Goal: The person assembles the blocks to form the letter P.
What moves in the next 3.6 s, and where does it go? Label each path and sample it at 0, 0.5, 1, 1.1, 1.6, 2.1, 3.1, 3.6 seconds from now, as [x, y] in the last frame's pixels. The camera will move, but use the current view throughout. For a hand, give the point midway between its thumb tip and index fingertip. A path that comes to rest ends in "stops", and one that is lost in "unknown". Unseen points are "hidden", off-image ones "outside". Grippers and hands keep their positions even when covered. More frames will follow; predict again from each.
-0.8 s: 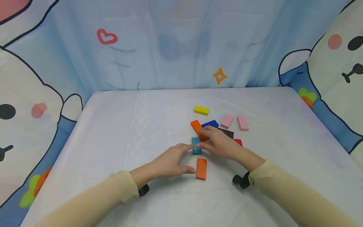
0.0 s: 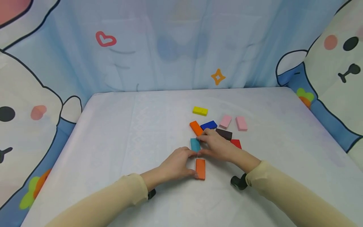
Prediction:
teal block: [195, 146] [198, 148] [201, 150] stops
right hand: [207, 146] [209, 148] [212, 149] stops

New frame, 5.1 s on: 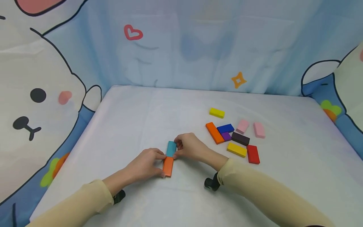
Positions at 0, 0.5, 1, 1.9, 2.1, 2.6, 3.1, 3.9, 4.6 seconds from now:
short orange block: [168, 166] [153, 166] [144, 169] [138, 170] stops
teal block: [171, 149] [156, 149] [147, 151] [142, 152] stops
left hand: [176, 164] [161, 163] [153, 165] [147, 166] [147, 166] [147, 166] [146, 162] [151, 156] [151, 157]
right hand: [184, 149] [170, 148] [161, 150] [156, 150] [156, 151] [156, 150] [157, 149] [183, 149] [223, 129]

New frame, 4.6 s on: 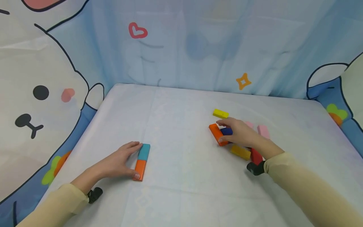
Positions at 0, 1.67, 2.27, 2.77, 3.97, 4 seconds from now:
long orange block: [218, 134] [210, 135] [202, 135] [185, 135] [160, 134] [159, 134]
right hand: [226, 131] [220, 133] [212, 133] [196, 133] [172, 132] [172, 132]

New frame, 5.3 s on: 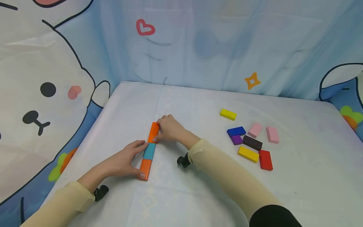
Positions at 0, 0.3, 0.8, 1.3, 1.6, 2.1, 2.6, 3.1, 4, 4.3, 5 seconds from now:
right hand: [166, 131] [166, 131] [166, 133] [166, 133] [166, 133] [166, 134] [166, 133] [177, 129] [230, 115] [236, 115] [234, 119]

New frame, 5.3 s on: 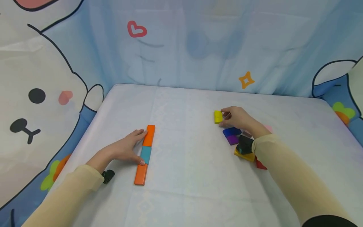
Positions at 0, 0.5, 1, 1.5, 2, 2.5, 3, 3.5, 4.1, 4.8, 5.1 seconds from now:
small yellow block: [218, 117] [218, 117] [204, 119] [199, 119] [179, 119] [159, 118] [153, 118] stops
right hand: [229, 117] [228, 116] [215, 118] [210, 118] [191, 118] [173, 117] [166, 117] stops

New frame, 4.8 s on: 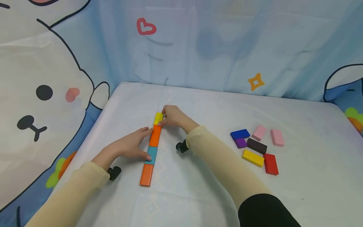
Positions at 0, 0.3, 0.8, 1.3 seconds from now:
left hand: [164, 141] [166, 130] [167, 129] unknown

